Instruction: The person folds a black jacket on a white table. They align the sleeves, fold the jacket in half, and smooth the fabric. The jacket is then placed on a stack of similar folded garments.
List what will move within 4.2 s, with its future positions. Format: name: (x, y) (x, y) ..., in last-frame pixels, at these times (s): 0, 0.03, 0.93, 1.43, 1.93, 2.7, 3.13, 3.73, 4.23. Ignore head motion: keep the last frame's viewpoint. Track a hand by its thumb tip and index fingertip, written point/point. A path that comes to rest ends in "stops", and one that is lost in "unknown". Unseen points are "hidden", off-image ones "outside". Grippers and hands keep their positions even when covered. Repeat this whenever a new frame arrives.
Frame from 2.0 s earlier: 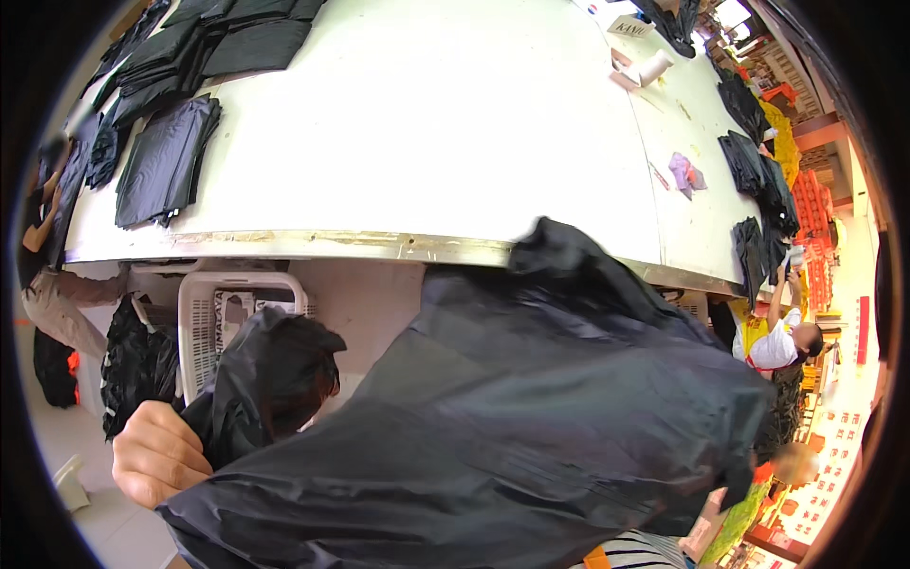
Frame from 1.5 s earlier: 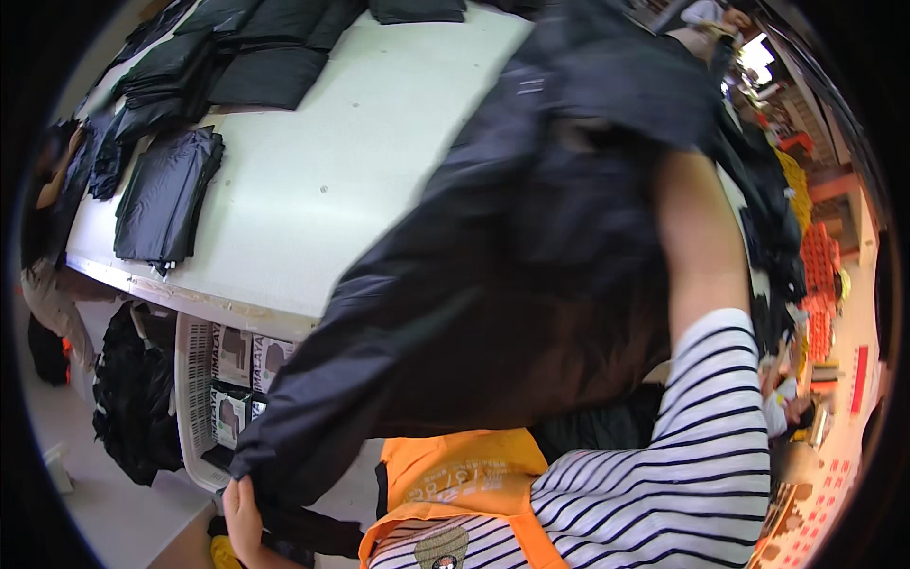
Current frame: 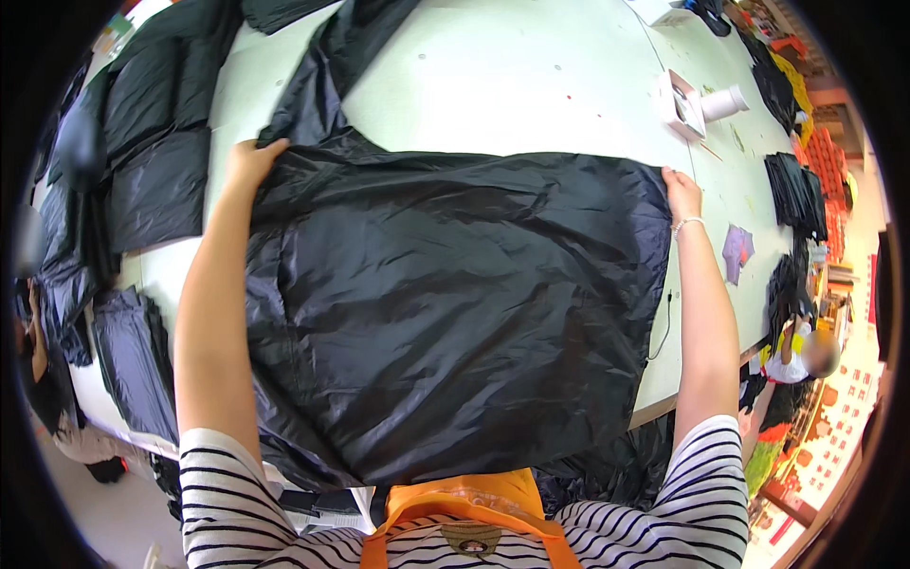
black jacket: (448, 306) (452, 297) (394, 309) (418, 315) (427, 314) (420, 313) (415, 321) (416, 332) (463, 286)
left hand: (282, 141)/(259, 145) (274, 133)/(258, 140) (269, 351)/(227, 337) (366, 422)/(351, 438) (320, 441)/(322, 448) (295, 398)/(289, 401) (294, 459)/(289, 460) (313, 504)/(322, 497) (304, 379)/(267, 360)
right hand: (665, 168)/(663, 184) (672, 168)/(668, 184) (536, 325)/(557, 287) (512, 296)/(515, 256) (481, 327)/(476, 296) (484, 327)/(479, 297) (490, 327)/(485, 296) (488, 327)/(483, 296) (554, 305)/(553, 286)

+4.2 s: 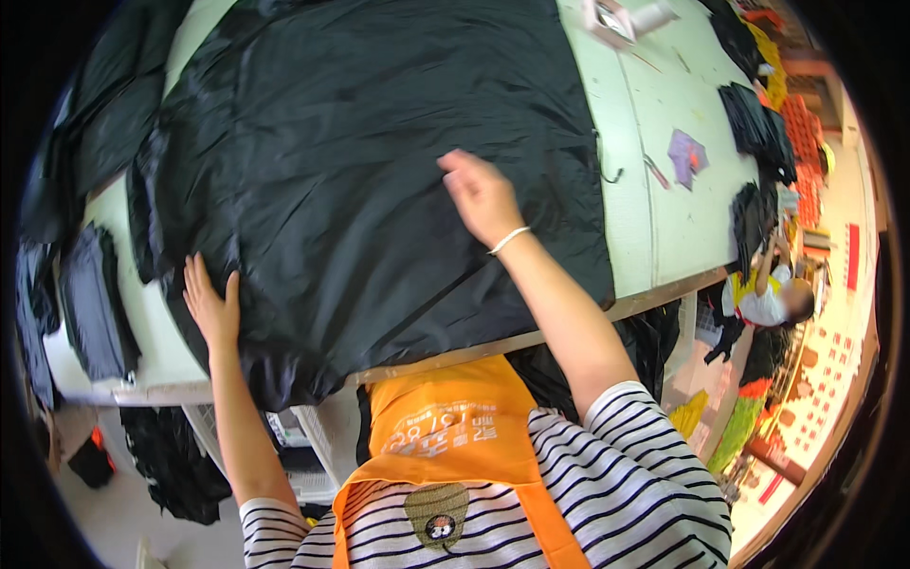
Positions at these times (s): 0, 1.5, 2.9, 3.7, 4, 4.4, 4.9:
black jacket: (384, 178) (306, 197) (386, 212) (363, 177) (351, 176) (362, 179) (363, 187)
pink thread snips: (655, 171) (235, 223) (659, 228) stops
left hand: (231, 277)/(198, 259) (235, 222)/(231, 220) (204, 409)/(218, 389) (104, 316)/(119, 292) (182, 302)/(181, 294) (177, 315)/(183, 312) (193, 299)/(185, 307)
right hand: (467, 174)/(466, 157) (257, 226)/(261, 217) (626, 291)/(638, 264) (651, 152)/(644, 146) (630, 194)/(627, 193) (614, 197)/(621, 200) (352, 370)/(346, 328)

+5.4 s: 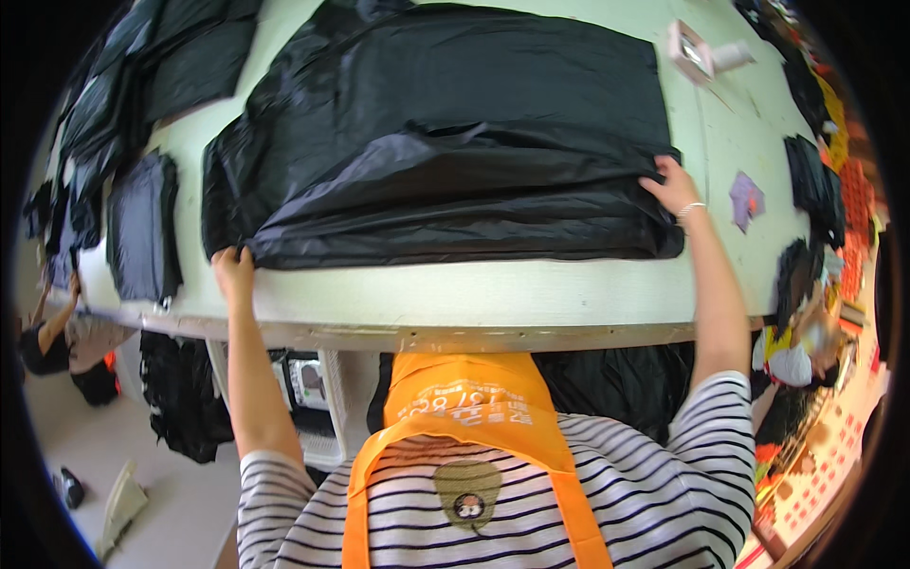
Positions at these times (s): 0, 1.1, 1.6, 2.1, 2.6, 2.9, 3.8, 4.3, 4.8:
black jacket: (455, 156) (452, 136) (452, 138) (466, 207) (426, 215) (387, 209) (455, 231) (481, 235) (495, 228)
left hand: (247, 246)/(238, 248) (336, 87)/(314, 61) (334, 45)/(312, 52) (300, 274)/(282, 244) (316, 282)/(301, 255) (323, 284)/(310, 254) (299, 268)/(299, 252) (293, 260)/(294, 248) (290, 255)/(288, 245)
right hand: (650, 182)/(667, 163) (594, 79)/(594, 73) (593, 52)/(579, 37) (623, 254)/(621, 247) (618, 225)/(611, 222) (381, 13)/(375, 2) (678, 264)/(675, 255) (659, 272)/(660, 270) (634, 290)/(640, 288)

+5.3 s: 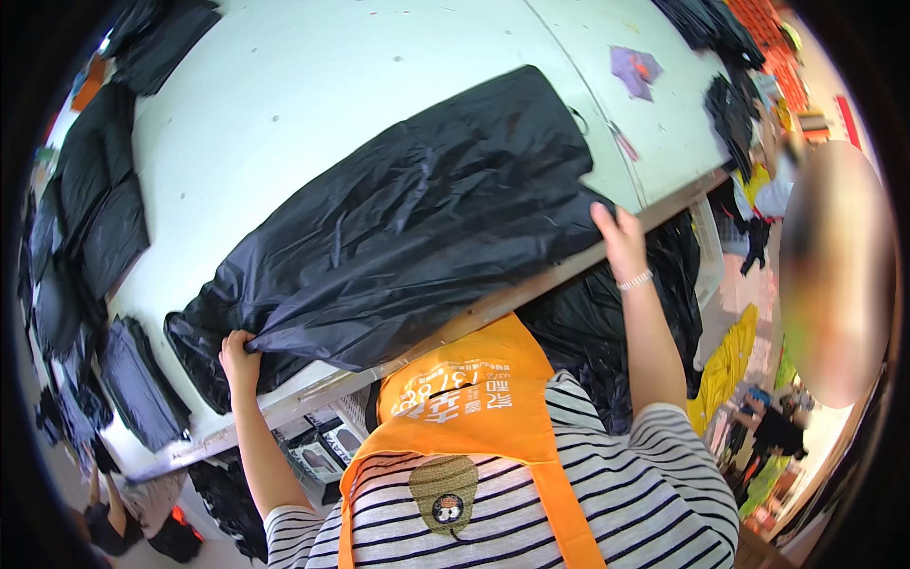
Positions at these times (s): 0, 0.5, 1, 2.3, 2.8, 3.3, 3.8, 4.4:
black jacket: (405, 235) (260, 310) (358, 212) (345, 215) (306, 242) (348, 217) (370, 202) (369, 205)
pink thread snips: (623, 141) (623, 141) (623, 141) (623, 141) (623, 141) (623, 141) (620, 147) (522, 121)
left hand: (256, 350)/(250, 341) (188, 329)/(177, 316) (283, 294)/(235, 264) (338, 177)/(368, 157) (339, 184)/(355, 189) (332, 191)/(342, 197) (404, 177)/(385, 148) (455, 182)/(452, 180)
right hand: (610, 199)/(603, 206) (832, 254)/(839, 242) (603, 85)/(618, 74) (400, 179)/(407, 119) (399, 160)/(398, 120) (389, 128)/(387, 106) (626, 162)/(632, 149) (558, 137)/(555, 119)

